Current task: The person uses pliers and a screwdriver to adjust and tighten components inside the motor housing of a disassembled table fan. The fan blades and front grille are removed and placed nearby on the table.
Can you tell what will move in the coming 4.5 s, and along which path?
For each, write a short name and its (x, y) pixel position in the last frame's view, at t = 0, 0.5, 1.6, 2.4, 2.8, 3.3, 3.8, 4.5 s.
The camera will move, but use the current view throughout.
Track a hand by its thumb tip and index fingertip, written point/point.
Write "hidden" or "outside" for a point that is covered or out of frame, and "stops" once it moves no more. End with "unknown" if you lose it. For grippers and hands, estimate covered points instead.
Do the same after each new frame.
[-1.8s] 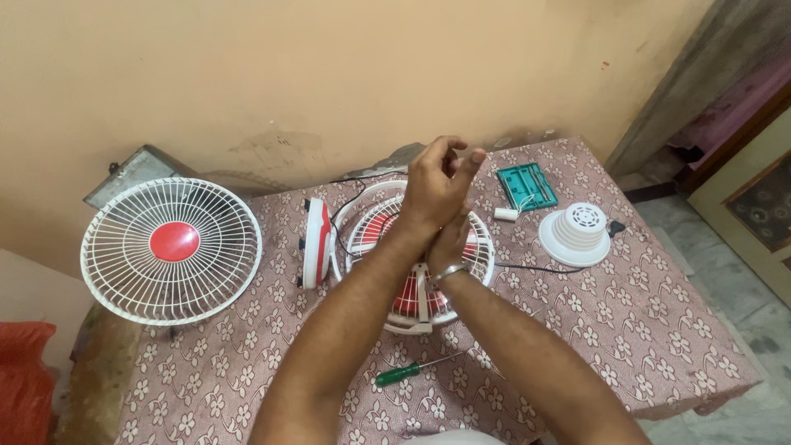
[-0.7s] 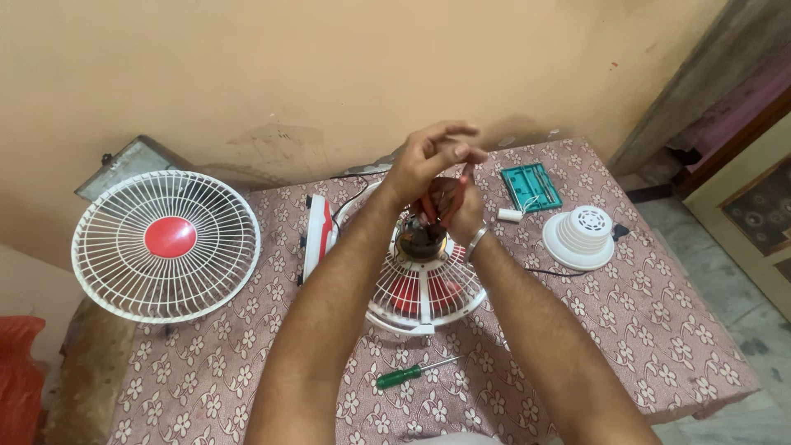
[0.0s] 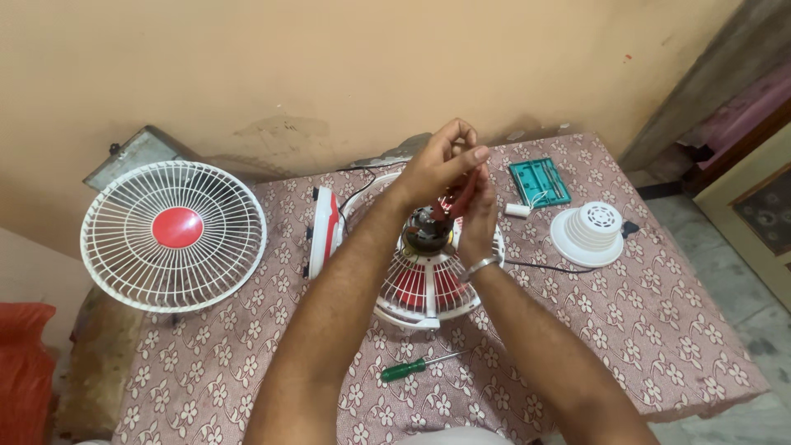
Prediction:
red-handled pliers: (455, 198) (458, 164) (450, 187) (452, 172) (454, 187) (451, 185) (464, 190) (454, 194)
left hand: (484, 148)/(476, 144) (493, 138)/(458, 134) (476, 183)/(441, 175) (476, 161)/(462, 147) (485, 192)/(459, 152) (476, 177)/(483, 161) (503, 190)/(465, 164) (477, 166)/(479, 159)
right hand: (497, 197)/(470, 166) (433, 223)/(453, 188) (431, 204)/(431, 196) (436, 196)/(445, 179) (437, 209)/(434, 189) (431, 217)/(431, 183) (446, 200)/(441, 181) (428, 220)/(429, 189)

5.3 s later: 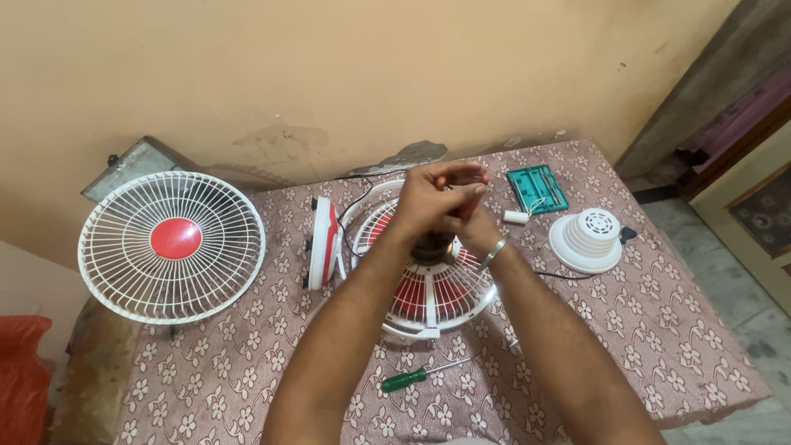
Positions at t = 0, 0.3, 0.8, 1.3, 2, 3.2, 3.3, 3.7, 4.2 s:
red-handled pliers: (460, 201) (453, 198) (469, 206) (457, 196) (465, 203) (468, 202) (465, 201) (457, 222) (519, 213)
left hand: (482, 190)/(481, 164) (483, 188)/(484, 171) (501, 215)/(465, 192) (476, 203)/(484, 167) (499, 204)/(468, 136) (497, 211)/(463, 132) (490, 207)/(460, 131) (478, 199)/(478, 161) (460, 237)/(457, 215)
right hand: (438, 222)/(440, 193) (431, 225)/(432, 192) (450, 216)/(445, 200) (431, 226)/(431, 197) (440, 228)/(448, 208) (443, 209)/(440, 192) (437, 210)/(438, 195) (419, 243)/(425, 210) (509, 196)/(505, 199)

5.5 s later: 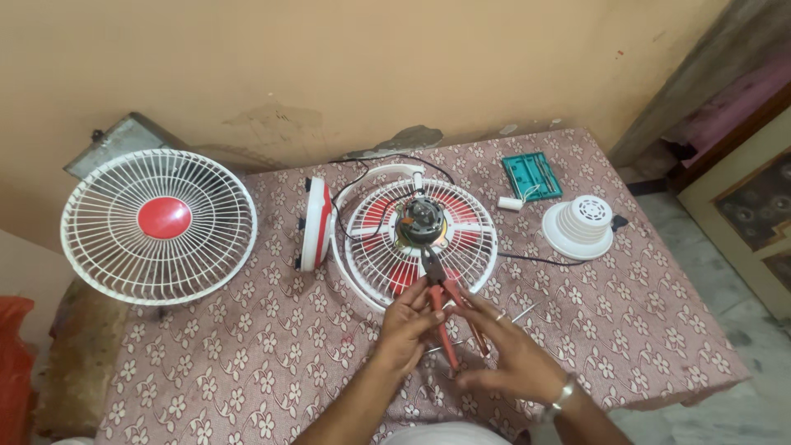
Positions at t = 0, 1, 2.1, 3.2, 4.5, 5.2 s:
red-handled pliers: (446, 300) (481, 253) (483, 244) (500, 239) (482, 244) (481, 240)
left hand: (442, 314)/(436, 276) (407, 291)/(400, 272) (405, 300)/(398, 281) stops
right hand: (463, 385)/(455, 306) (481, 272)/(482, 259) (487, 270)/(487, 247) (501, 258)/(503, 244) (484, 267)/(482, 244) (489, 264)/(485, 246)

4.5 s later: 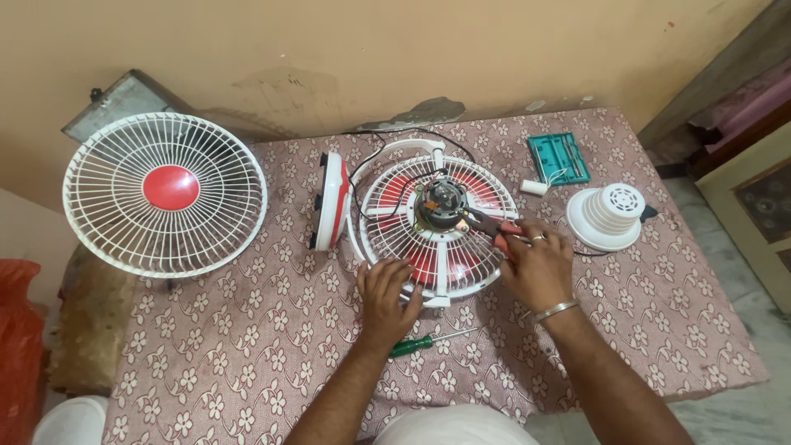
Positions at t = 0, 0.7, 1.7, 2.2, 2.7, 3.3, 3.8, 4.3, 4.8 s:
red-handled pliers: (502, 235) (501, 231) (497, 199) (508, 242) (480, 249) (473, 264) (462, 254) stops
left hand: (418, 288)/(410, 269) (419, 288)/(412, 269) (418, 289)/(411, 270) (418, 289)/(411, 269) (416, 289)/(411, 270) (462, 293)/(472, 280) (446, 268)/(457, 280) (448, 266)/(460, 280) (433, 264)/(441, 283)
right hand: (503, 260)/(501, 235) (508, 257)/(506, 237) (512, 203)/(496, 198) (499, 262)/(505, 253) (468, 288)/(480, 248) (472, 298)/(475, 268) (466, 273)/(467, 255) (458, 277)/(462, 262) (443, 283)/(460, 268)

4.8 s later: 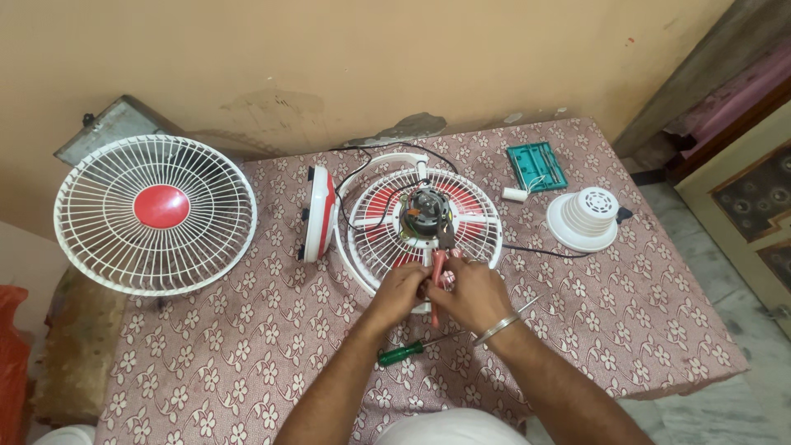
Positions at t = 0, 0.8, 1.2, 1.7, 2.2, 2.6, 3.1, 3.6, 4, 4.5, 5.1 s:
red-handled pliers: (446, 258) (486, 228) (469, 178) (482, 183) (489, 268) (443, 264) (436, 257) (432, 255) (430, 255) (429, 253) (460, 260)
left hand: (419, 269)/(428, 287) (413, 266)/(434, 267) (415, 267)/(433, 269) (414, 270)/(434, 270) (441, 281)/(452, 277) (431, 283)/(437, 267) (421, 271)/(427, 261) (416, 264)/(425, 260) (407, 265)/(421, 263) (398, 279)/(421, 257) (411, 281)/(426, 259)
right hand: (429, 287)/(445, 272) (486, 251)/(490, 242) (476, 196)/(468, 191) (494, 190)/(481, 189) (479, 282)/(480, 272) (448, 282)/(445, 270) (436, 275)/(436, 263) (429, 270)/(431, 264) (413, 266)/(426, 275) (402, 277)/(423, 275) (450, 291)/(465, 280)

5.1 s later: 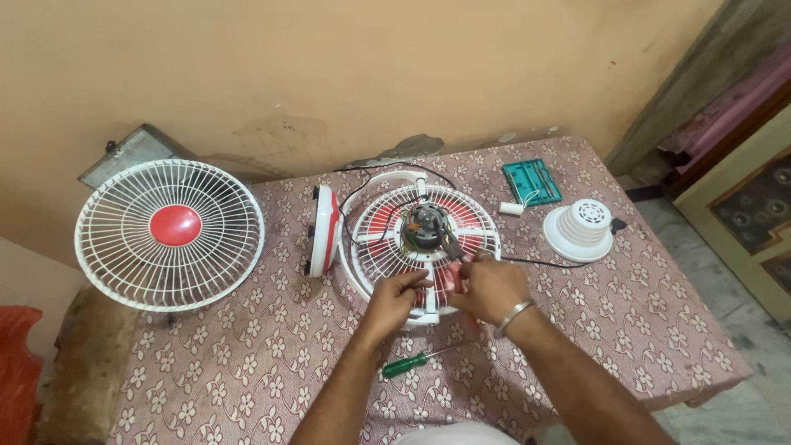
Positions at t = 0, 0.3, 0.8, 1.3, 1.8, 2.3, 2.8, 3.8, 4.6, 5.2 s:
red-handled pliers: (460, 269) (479, 247) (463, 187) (463, 202) (493, 211) (485, 267) (445, 271) (434, 263) (438, 266) (447, 273)
left hand: (413, 292)/(427, 270) (412, 294)/(423, 272) (412, 293)/(422, 272) (410, 294)/(422, 275) (414, 291)/(421, 271) (436, 284)/(434, 272) (431, 300)/(432, 274) (424, 288)/(429, 267) (428, 293)/(433, 271) (435, 304)/(438, 276)
right hand: (451, 300)/(466, 289) (484, 275)/(478, 262) (465, 202)/(459, 194) (471, 207)/(449, 212) (481, 208)/(493, 202) (474, 285)/(473, 272) (449, 287)/(444, 279) (444, 280)/(436, 268) (448, 284)/(439, 273) (459, 298)/(450, 286)

